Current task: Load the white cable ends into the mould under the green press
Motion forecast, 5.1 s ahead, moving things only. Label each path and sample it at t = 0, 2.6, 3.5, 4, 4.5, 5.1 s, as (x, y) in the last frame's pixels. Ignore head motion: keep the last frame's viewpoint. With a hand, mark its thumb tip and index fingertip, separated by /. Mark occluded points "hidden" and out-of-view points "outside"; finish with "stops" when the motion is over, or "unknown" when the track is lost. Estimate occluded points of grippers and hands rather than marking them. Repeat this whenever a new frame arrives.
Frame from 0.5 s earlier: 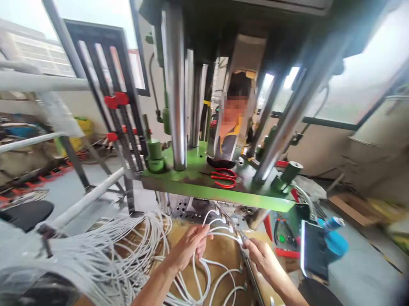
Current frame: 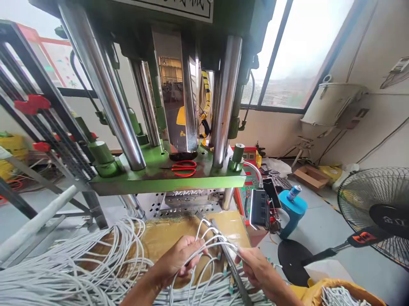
metal cable holder bar: (229, 258) (210, 227) (210, 227) (210, 227) (210, 227) hidden
metal cable holder bar: hidden (230, 259) (190, 195) (190, 195) (189, 196) (183, 196)
bunch of white cables with green tips: hidden (194, 285) (187, 224) (189, 221) (185, 223) (185, 220)
left hand: (205, 237)/(205, 252) (142, 232)/(146, 226) (175, 194)/(172, 190) (177, 195)/(174, 192) (179, 195)/(178, 193) (172, 197)/(176, 198)
right hand: (239, 246)/(236, 262) (238, 290)/(236, 263) unknown

